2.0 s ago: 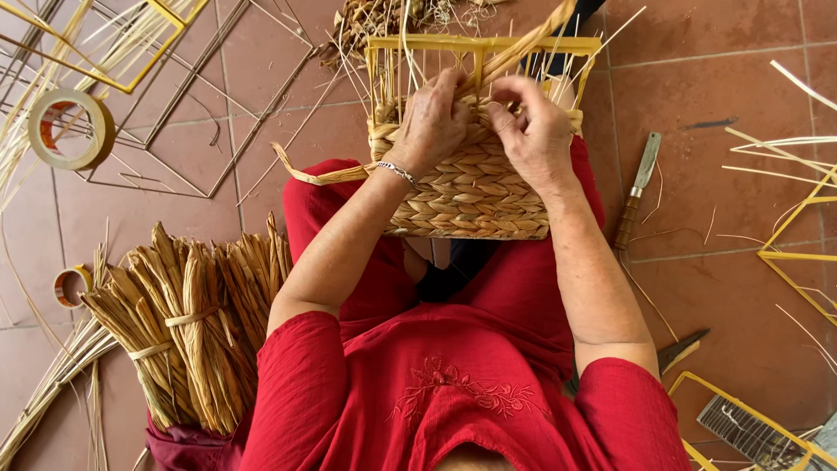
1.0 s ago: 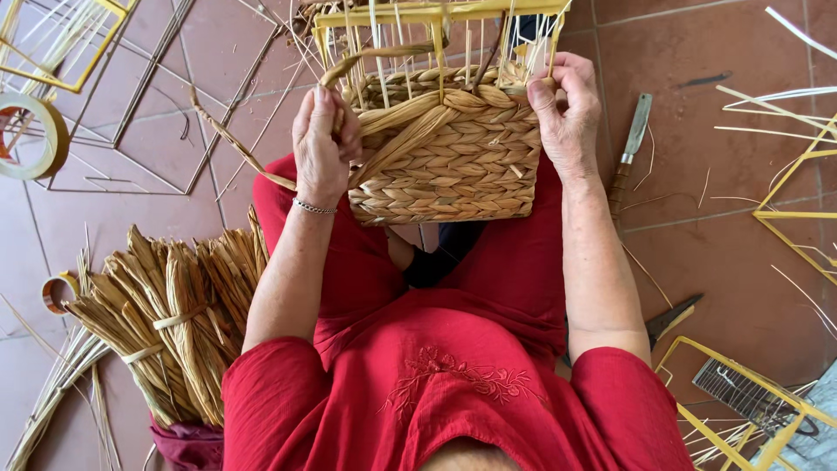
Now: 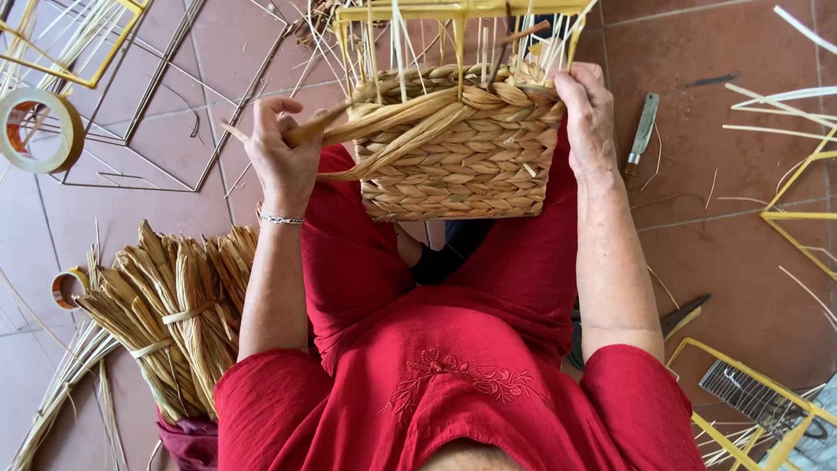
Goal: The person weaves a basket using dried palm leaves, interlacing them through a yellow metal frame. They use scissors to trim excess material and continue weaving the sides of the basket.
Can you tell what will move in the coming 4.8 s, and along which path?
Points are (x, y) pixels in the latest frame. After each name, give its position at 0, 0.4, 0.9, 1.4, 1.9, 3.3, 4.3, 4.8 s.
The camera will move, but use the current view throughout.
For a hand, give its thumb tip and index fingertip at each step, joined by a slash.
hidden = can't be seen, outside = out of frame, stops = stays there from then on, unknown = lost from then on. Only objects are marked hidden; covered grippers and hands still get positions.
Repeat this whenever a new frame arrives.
dried palm leaf weaving strand: (314, 127) (317, 117) (378, 72) (385, 60) (404, 99) (389, 40) (368, 108) (363, 105)
left hand: (298, 103)/(294, 106) (281, 124)/(295, 122) (356, 88)/(363, 70) (421, 60)/(427, 59) (399, 110)/(380, 89) (405, 56)/(403, 51) (350, 113)/(326, 99) (343, 102)/(336, 99)
right hand: (562, 83)/(553, 85) (548, 73)/(561, 61) (454, 96)/(455, 89) (464, 83)/(467, 75) (450, 95)/(453, 98) (441, 98)/(433, 82) (409, 76)/(422, 68) (391, 113)/(384, 99)

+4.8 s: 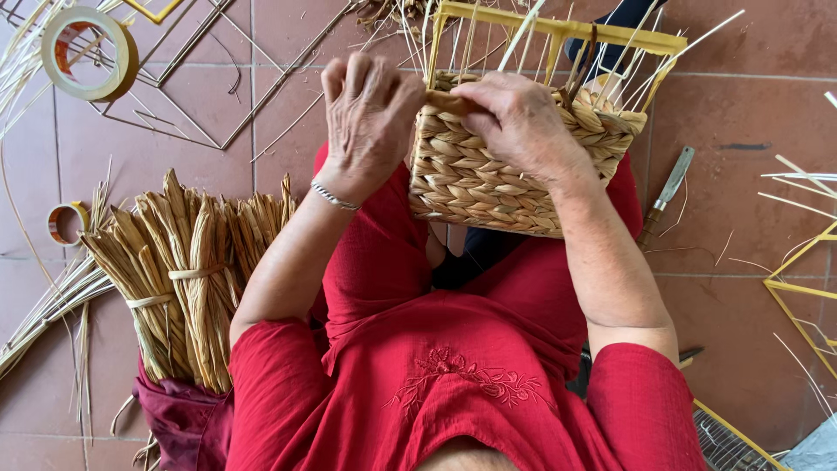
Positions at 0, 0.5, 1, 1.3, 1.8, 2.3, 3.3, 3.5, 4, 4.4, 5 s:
dried palm leaf weaving strand: (439, 99) (445, 15) (423, 43) (440, 124) (415, 100) (405, 94) (385, 54) (416, 67) (353, 23) (374, 92) (404, 95)
left hand: (420, 92)/(416, 88) (465, 63)/(461, 45) (421, 101)/(431, 111) (421, 105)/(428, 56) (396, 102)/(391, 84) (378, 95)/(374, 84) (388, 77)/(397, 56) (395, 80)/(401, 75) (312, 64)/(321, 76) (327, 101)/(315, 110) (381, 92)/(370, 99)
right hand: (464, 113)/(461, 98) (493, 101)/(487, 90) (484, 78)/(486, 81) (470, 99)/(472, 108) (467, 71)/(477, 74) (442, 109)/(444, 99) (443, 73)/(450, 82) (428, 75)/(450, 82) (430, 73)/(446, 81) (427, 79)/(436, 66) (431, 79)/(439, 77)

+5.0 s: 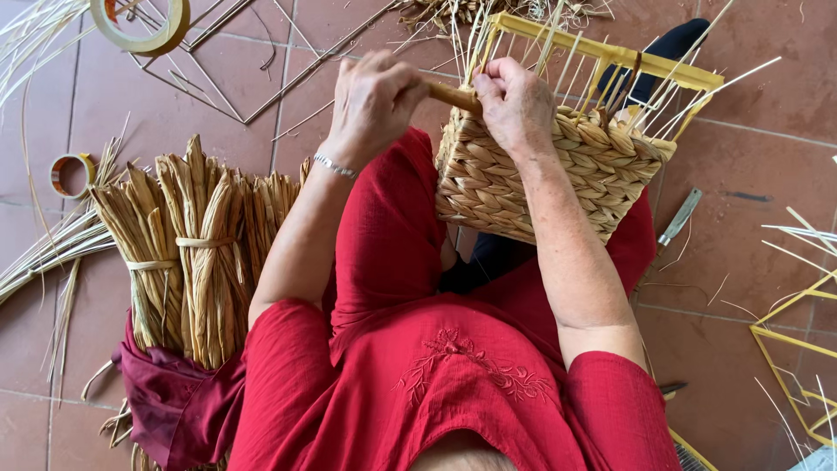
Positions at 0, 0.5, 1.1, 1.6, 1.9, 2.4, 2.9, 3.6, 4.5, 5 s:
woven basket with yellow metal frame: (560, 141) (570, 142) (556, 145) (563, 160) (565, 151) (566, 148) (560, 152) (563, 153) (561, 152) (561, 162)
dried palm leaf weaving strand: (447, 94) (424, 60) (596, 70) (590, 106) (593, 108) (566, 102) (578, 152) (544, 147) (555, 131) (565, 149)
left hand: (427, 88)/(415, 93) (426, 76)/(418, 52) (454, 176)/(435, 116) (467, 229)/(490, 162) (587, 188)/(605, 174) (601, 160)/(608, 165) (560, 150)/(571, 142) (590, 199)/(614, 167) (585, 182)/(593, 183) (525, 134)/(539, 128)
right hand: (474, 82)/(482, 82) (484, 71)/(496, 77) (677, 150)/(683, 142) (668, 167)/(667, 146) (650, 171)/(659, 162) (649, 165)/(660, 160) (637, 163)/(641, 165) (633, 149)/(633, 142) (620, 147)/(622, 147) (613, 143)/(612, 155)

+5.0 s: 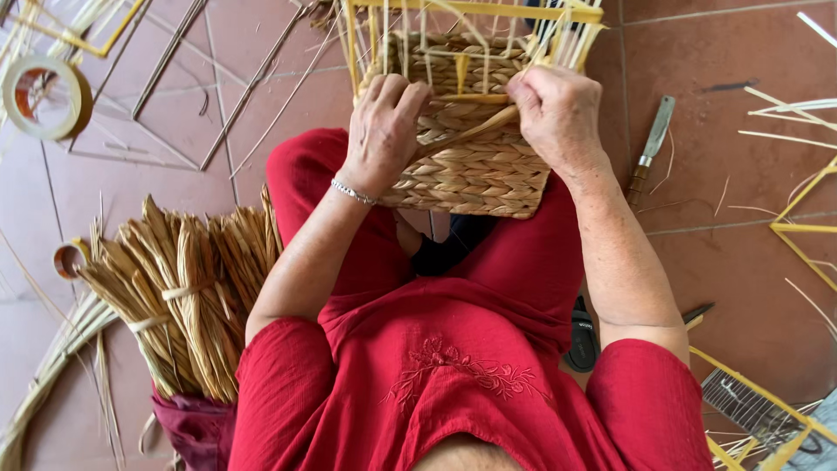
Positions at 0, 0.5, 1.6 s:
woven basket with yellow metal frame: (466, 113) (463, 124) (453, 127)
dried palm leaf weaving strand: (464, 98) (440, 94) (430, 117)
right hand: (511, 76)/(517, 88) (531, 93)/(526, 86) (520, 105)/(521, 88)

